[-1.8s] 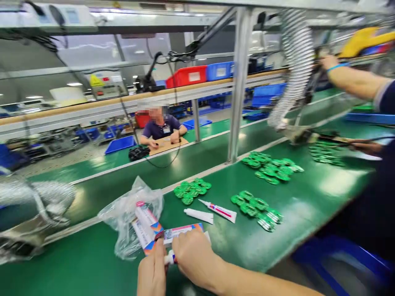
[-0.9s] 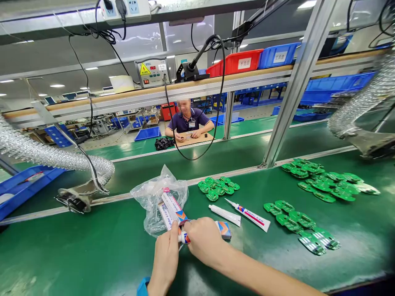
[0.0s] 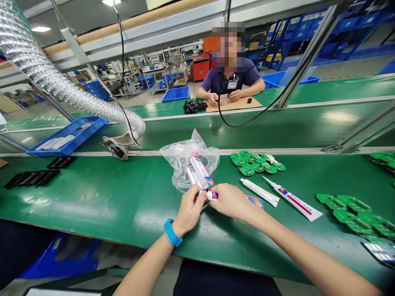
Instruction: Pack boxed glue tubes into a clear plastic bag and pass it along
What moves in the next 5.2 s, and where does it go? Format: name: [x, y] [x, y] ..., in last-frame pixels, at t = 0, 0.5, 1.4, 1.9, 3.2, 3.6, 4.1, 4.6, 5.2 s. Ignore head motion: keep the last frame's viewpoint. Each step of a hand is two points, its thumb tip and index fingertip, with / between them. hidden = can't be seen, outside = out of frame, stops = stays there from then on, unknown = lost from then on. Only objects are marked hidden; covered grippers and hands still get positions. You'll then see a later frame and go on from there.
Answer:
white glue tube with red and blue label: [221, 198] [220, 189] [200, 168] [194, 166] stops
small white tube cap: [203, 194] [194, 188] [181, 179] [181, 179] [181, 179] [181, 179] [181, 179] hidden hidden
left hand: [205, 192]/[204, 200] [194, 175]/[192, 189] [177, 168]/[182, 167] [173, 165]/[180, 165] [171, 166]/[178, 166] [168, 165]/[176, 167] [167, 166]/[175, 164] [178, 169]/[175, 164] [177, 169]/[176, 163]
right hand: [211, 199]/[213, 202] [210, 187]/[215, 192] [192, 170]/[198, 170] [188, 170]/[193, 168] stops

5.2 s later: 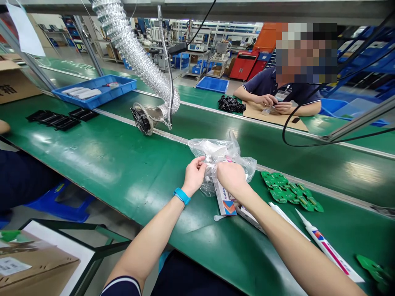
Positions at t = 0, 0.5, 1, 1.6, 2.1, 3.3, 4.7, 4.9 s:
white glue tube with red and blue label: [224, 171] [226, 172] [225, 172] [226, 173] [226, 177] [227, 174] [271, 224] [269, 241]
left hand: [206, 164]/[206, 157] [205, 162]/[208, 160] [213, 171]/[214, 169] [215, 172]/[213, 173] [209, 165]/[209, 167] [212, 169]/[208, 174] [222, 222]/[223, 208] [219, 222]/[218, 221]
right hand: [220, 171]/[222, 173] [223, 170]/[224, 173] [219, 171]/[221, 174] [216, 173]/[220, 176] [219, 177]/[222, 177] [222, 171]/[221, 175] [257, 212]/[256, 217] [253, 226]/[257, 240]

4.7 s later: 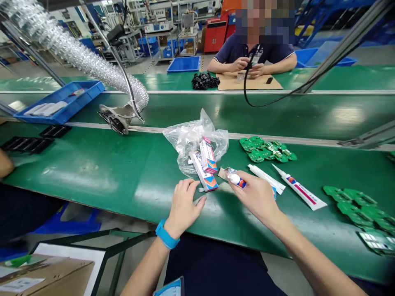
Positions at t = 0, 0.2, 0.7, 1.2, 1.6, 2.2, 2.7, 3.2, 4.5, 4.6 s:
white glue tube with red and blue label: [244, 184] [244, 199] [242, 210] [242, 209] [241, 212] [245, 208] [248, 218] [242, 216] [272, 224] [273, 225]
translucent pointed nozzle: [202, 190] [204, 192] [213, 190] [221, 199] [224, 203] [226, 207] hidden hidden hidden hidden
left hand: [204, 195]/[202, 182] [203, 196]/[203, 195] [218, 193]/[216, 192] [228, 199]/[226, 199] [230, 206]/[230, 204] [225, 207]/[222, 216] [238, 230]/[234, 246] [230, 223]/[222, 234] [255, 226]/[243, 235] [250, 220]/[245, 223]
right hand: [230, 177]/[232, 182] [229, 190]/[235, 201] [226, 201]/[235, 212] [231, 197]/[234, 208] [227, 207]/[232, 215] [236, 203]/[236, 206] [233, 212]/[236, 219] [234, 215]/[233, 218] [261, 221]/[255, 221] [263, 222]/[262, 225]

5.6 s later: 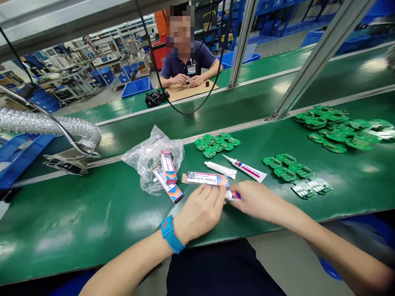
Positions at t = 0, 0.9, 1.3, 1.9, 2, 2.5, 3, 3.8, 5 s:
white glue tube with red and blue label: [239, 197] [245, 148] [254, 157] stops
clear plastic bag: [153, 159] [153, 159] [153, 159] [153, 159] [153, 159] [153, 159] [149, 161] [148, 156] [121, 181]
white, orange and blue glue box: [207, 178] [216, 176] [208, 162] [221, 145] [217, 139] [176, 170] [149, 160] hidden hidden
left hand: [222, 203]/[226, 187] [206, 187]/[207, 174] [207, 173]/[205, 162] [201, 179]/[205, 177] [201, 183]/[205, 183] [167, 196]/[169, 190] [143, 177]/[145, 173] [176, 188]/[157, 164] [104, 180]/[94, 165]
right hand: [234, 196]/[236, 201] [233, 147]/[238, 146] [199, 161]/[204, 153] [213, 141]/[217, 136] [206, 139]/[212, 131] [165, 177]/[173, 170] [140, 162]/[146, 163] [171, 155]/[167, 153] [126, 152]/[130, 150]

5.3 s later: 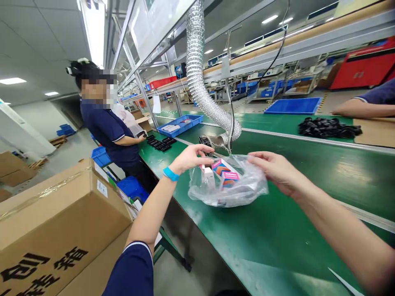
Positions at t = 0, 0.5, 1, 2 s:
clear plastic bag: [227, 181] [174, 153] [175, 156] [195, 159]
left hand: [215, 162]/[214, 152] [166, 134]/[166, 131] [165, 151]/[165, 150] outside
right hand: [246, 160]/[246, 157] [252, 191]/[249, 189] [352, 287]/[354, 271] outside

